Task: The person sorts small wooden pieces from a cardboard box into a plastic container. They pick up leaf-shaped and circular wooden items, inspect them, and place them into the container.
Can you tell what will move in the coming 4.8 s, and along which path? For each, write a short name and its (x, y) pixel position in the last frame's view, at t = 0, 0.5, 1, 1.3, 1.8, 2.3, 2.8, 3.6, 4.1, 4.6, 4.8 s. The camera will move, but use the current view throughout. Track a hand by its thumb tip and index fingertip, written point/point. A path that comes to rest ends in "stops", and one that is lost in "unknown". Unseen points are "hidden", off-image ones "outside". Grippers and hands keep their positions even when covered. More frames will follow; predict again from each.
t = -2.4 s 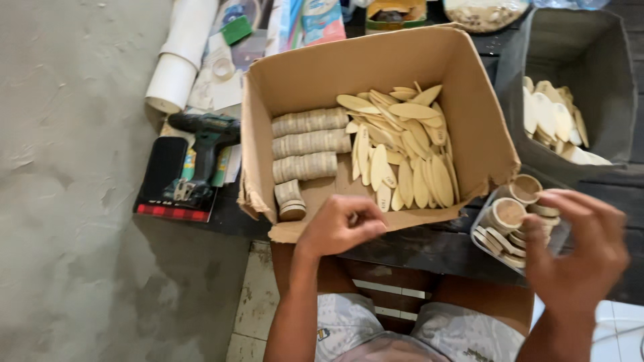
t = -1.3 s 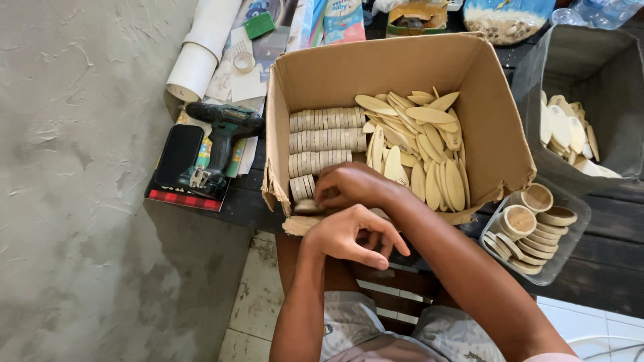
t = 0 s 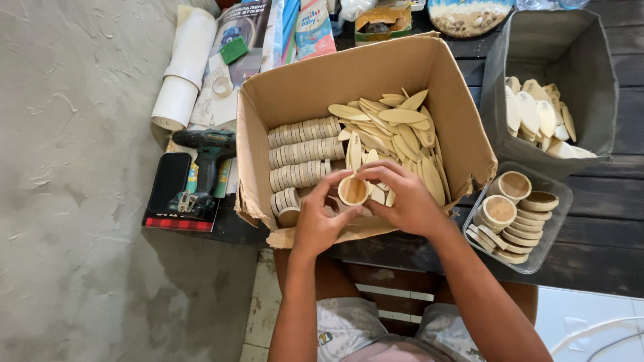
round wooden disc: (353, 190) (352, 198) (368, 201) (359, 193) (356, 182) (361, 181) (363, 187) (359, 182) (363, 185) (459, 224) (568, 203)
left hand: (364, 208)/(350, 167) (345, 190)/(351, 186) (368, 212)/(367, 189) (358, 206)/(356, 177) (351, 201)/(345, 160) (362, 200)/(356, 178) (353, 205)/(355, 168) (350, 193)/(350, 196) stops
right hand: (363, 202)/(358, 180) (364, 206)/(351, 183) (366, 190)/(369, 192) (360, 195)/(360, 181) (365, 197)/(358, 165) (375, 181)/(371, 173) (374, 181)/(367, 173) (363, 199)/(364, 163) (365, 200)/(369, 165) (461, 242)/(469, 216) (569, 220)/(585, 198)

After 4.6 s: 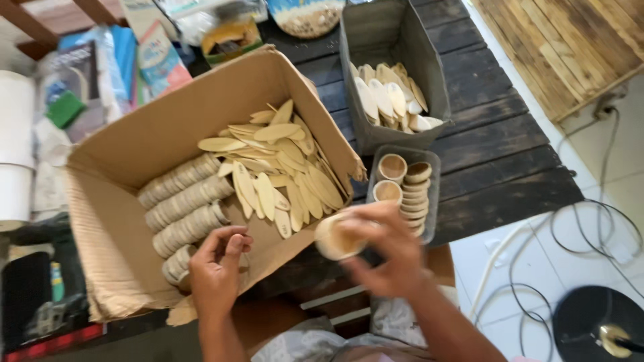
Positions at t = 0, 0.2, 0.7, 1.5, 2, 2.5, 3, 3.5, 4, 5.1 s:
round wooden disc: (340, 236) (430, 173) (420, 168) (413, 172) stops
round wooden disc: (220, 213) (220, 213) (220, 213) (220, 213) (219, 214) (222, 205) (245, 221) (238, 223) (241, 221) (233, 220)
left hand: (237, 234)/(245, 234) (239, 236)/(246, 235) (240, 234)/(248, 234) (151, 271)/(189, 278) (148, 274)/(189, 279) (163, 263)/(193, 271) (254, 248)/(237, 213) (226, 242)/(218, 211) (248, 243)/(223, 210) (241, 239)/(218, 209)
right hand: (345, 255)/(344, 226) (435, 189)/(439, 166) (416, 176)/(428, 159) (259, 265)/(254, 247) (231, 229)/(218, 204) (227, 219)/(211, 199) (252, 221)/(239, 205) (252, 218)/(249, 216) (254, 224)/(245, 207) (251, 230)/(234, 206)

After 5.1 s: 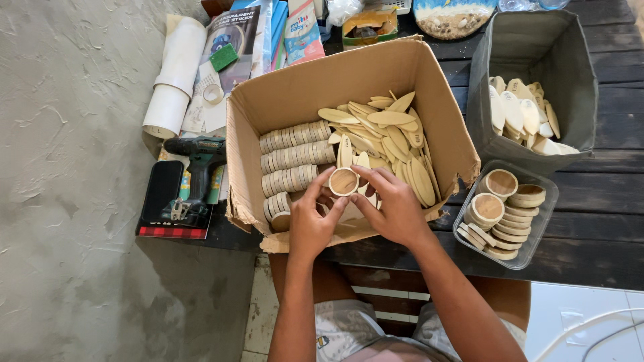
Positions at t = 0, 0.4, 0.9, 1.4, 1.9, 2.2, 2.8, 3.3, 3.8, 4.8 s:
round wooden disc: (343, 181) (348, 189) (344, 187) (348, 190) (349, 191) (367, 187) (563, 196) (535, 191) (530, 190) (530, 190)
left hand: (346, 199)/(334, 168) (343, 195)/(345, 190) (352, 207)/(338, 170) (343, 194)/(346, 209) (343, 198)/(343, 214) (345, 197)/(352, 204) (346, 201)/(350, 205) (347, 200)/(350, 204) (348, 201)/(353, 201) (258, 238)/(297, 241)
right hand: (356, 195)/(350, 169) (360, 188)/(362, 196) (360, 191)/(354, 171) (362, 191)/(357, 177) (351, 208)/(354, 173) (362, 203)/(372, 165) (563, 211)/(593, 194) (533, 199)/(551, 186) (525, 200)/(565, 182) (298, 240)/(294, 233)

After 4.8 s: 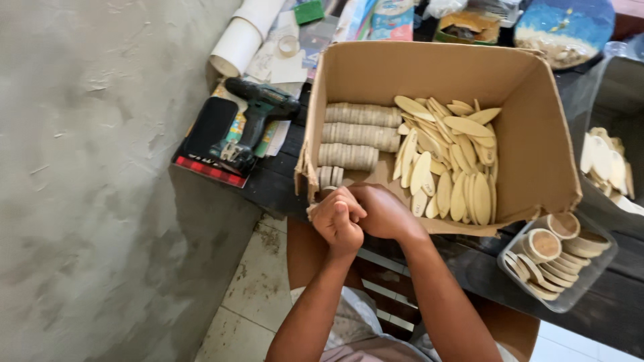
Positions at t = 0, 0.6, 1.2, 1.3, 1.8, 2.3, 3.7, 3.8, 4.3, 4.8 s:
round wooden disc: hidden (427, 185) (434, 192) (425, 192) (435, 180) (434, 179) (441, 185) stops
left hand: (339, 202)/(367, 218) (416, 199)/(415, 191) (434, 183)/(430, 191) (422, 180)/(418, 192) (427, 199)/(442, 155) (422, 197)/(431, 161) (440, 204)/(435, 167) (444, 205)/(435, 172) (424, 203)/(441, 164) (436, 207)/(433, 168)
right hand: (348, 218)/(345, 209) (442, 190)/(437, 179) (447, 191)/(446, 186) (439, 199)/(447, 172) (440, 197)/(453, 162) (440, 195)/(452, 165) (458, 199)/(461, 167) (458, 196)/(459, 172) (459, 189)/(452, 190) (443, 204)/(458, 168)

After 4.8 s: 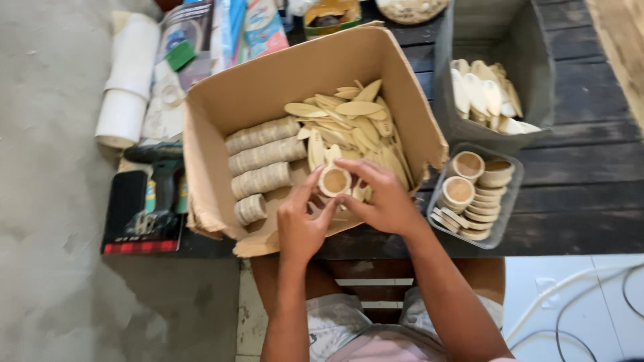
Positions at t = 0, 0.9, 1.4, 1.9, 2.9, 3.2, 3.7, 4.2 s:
round wooden disc: (335, 181) (387, 210) (478, 215) (464, 218) (460, 217) stops
round wooden disc: (260, 206) (260, 206) (260, 206) (260, 206) (260, 206) (260, 206) (264, 204) (268, 217)
left hand: (340, 200)/(320, 166) (342, 201)/(336, 181) (343, 201)/(344, 186) (347, 202)/(346, 191) (330, 216)/(312, 240) (248, 250)/(287, 248) (260, 253)/(295, 243) (253, 238)/(287, 243)
right hand: (337, 197)/(335, 160) (404, 217)/(390, 204) (480, 224)/(485, 209) (470, 228)/(473, 216) (386, 215)/(385, 207) (278, 207)/(272, 196) (267, 220)/(259, 196) (268, 217)/(266, 209)

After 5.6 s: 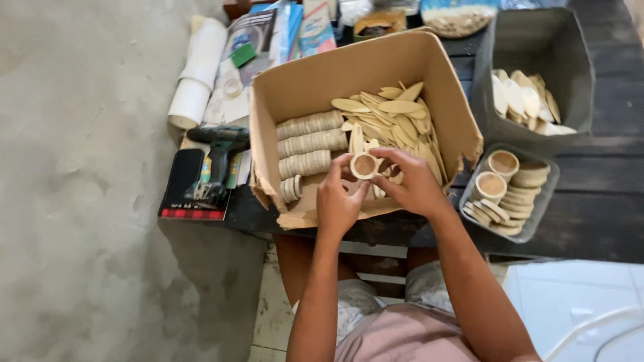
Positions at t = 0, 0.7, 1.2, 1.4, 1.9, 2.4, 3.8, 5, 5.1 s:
round wooden disc: (364, 165) (365, 166) (367, 164) (371, 168) (368, 167) (378, 173) (560, 171) (518, 166) (518, 166)
left hand: (369, 184)/(353, 154) (369, 185)/(353, 157) (365, 177)/(356, 154) (369, 183)/(358, 153) (367, 185)/(355, 152) (369, 180)/(368, 181) (364, 177)/(366, 183) (361, 176)/(362, 180) (356, 174)/(358, 179)
right hand: (375, 179)/(372, 152) (376, 178)/(372, 154) (379, 167)/(373, 160) (384, 163)/(376, 163) (377, 180)/(370, 149) (388, 163)/(382, 180) (563, 186)/(565, 164) (532, 177)/(561, 165) (512, 181)/(544, 167)

